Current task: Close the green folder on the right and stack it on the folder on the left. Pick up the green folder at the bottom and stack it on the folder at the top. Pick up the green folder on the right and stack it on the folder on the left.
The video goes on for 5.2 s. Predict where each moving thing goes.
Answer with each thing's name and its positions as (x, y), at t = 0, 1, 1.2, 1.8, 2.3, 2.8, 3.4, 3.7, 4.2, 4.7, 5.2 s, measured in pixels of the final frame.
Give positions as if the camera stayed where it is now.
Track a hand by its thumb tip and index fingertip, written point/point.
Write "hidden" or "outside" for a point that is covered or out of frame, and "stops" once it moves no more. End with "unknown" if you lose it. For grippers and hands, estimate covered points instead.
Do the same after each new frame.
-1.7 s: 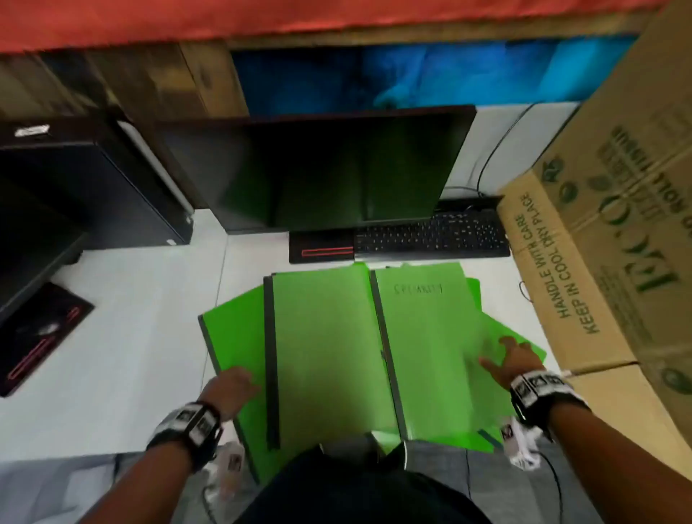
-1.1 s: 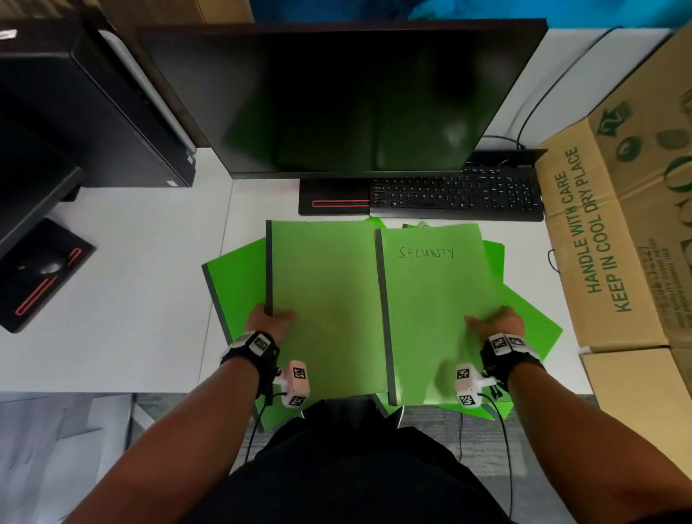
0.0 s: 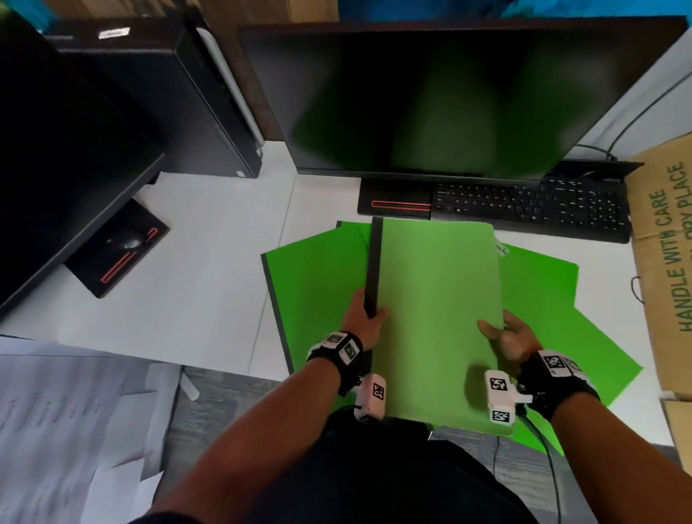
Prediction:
plain pale green folder: (436, 321) (461, 337) (461, 338) (459, 341) (482, 332) (461, 307) (450, 282) hidden hidden hidden hidden
bright green folder with dark spine: (319, 297) (359, 292) (369, 296) (382, 293) (358, 295) (330, 270) (388, 294) (394, 306) (374, 310) (382, 314) (377, 319)
green folder with Permits label: (578, 357) (578, 357) (578, 357) (578, 357) (578, 357) (578, 357) (578, 357) (578, 357) (533, 349) (507, 349) (484, 335)
bright green folder with dark spine: (551, 277) (551, 277) (551, 277) (551, 277) (551, 277) (551, 277) (551, 277) (551, 277) (551, 277) (479, 254) (538, 271)
left hand: (384, 312)/(368, 293) (353, 302)/(327, 306) (376, 307)/(347, 319) (381, 301)/(362, 310) (325, 301)/(310, 302) (280, 278)/(284, 280) (342, 290)/(336, 277) (348, 302)/(327, 277) (325, 293)/(324, 289) (331, 297)/(330, 291) (331, 303)/(329, 297)
right hand: (473, 318)/(487, 310) (496, 339)/(507, 331) (500, 338)/(521, 330) (500, 342)/(520, 331) (527, 339)/(551, 332) (510, 312)/(513, 295) (451, 291)/(460, 291) (432, 313)/(452, 295) (537, 333)/(608, 327) (521, 338)/(590, 345) (502, 325)/(558, 332)

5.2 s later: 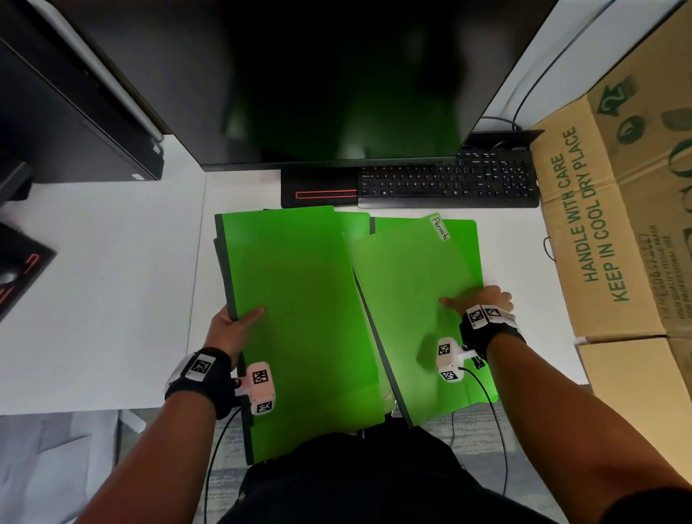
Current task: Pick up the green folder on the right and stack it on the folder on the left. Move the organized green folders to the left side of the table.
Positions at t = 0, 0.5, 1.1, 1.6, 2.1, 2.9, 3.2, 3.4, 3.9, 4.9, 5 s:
bright green folder with dark spine: (301, 330) (298, 328) (320, 299) (347, 276) (401, 301) (344, 298) (339, 277) (328, 233) (330, 269) (187, 302) (166, 306)
green folder with Permits label: (422, 316) (407, 312) (411, 263) hidden hidden hidden hidden hidden hidden hidden hidden
bright green folder with dark spine: (465, 243) (451, 240) (454, 215) hidden hidden hidden hidden hidden hidden hidden hidden
bright green folder with dark spine: (355, 225) (355, 225) (355, 225) (355, 225) (287, 292) (266, 252) hidden hidden hidden hidden hidden
left hand: (263, 310)/(260, 305) (262, 306)/(259, 299) (278, 292)/(275, 287) (310, 273)/(279, 260) (286, 311)/(233, 302) (295, 297)/(290, 289) (283, 280)/(275, 269) (267, 259)/(255, 242) (270, 290)/(246, 261) (114, 307)/(116, 314) (94, 304)/(95, 310)
right hand: (436, 303)/(487, 300) (438, 295)/(463, 302) (448, 269)/(445, 258) (386, 274)/(392, 262) (433, 297)/(434, 282) (377, 298)/(379, 286) (380, 274)/(392, 262) (386, 252)/(408, 226) (369, 277)/(380, 257) (233, 275)/(258, 274) (211, 282)/(235, 278)

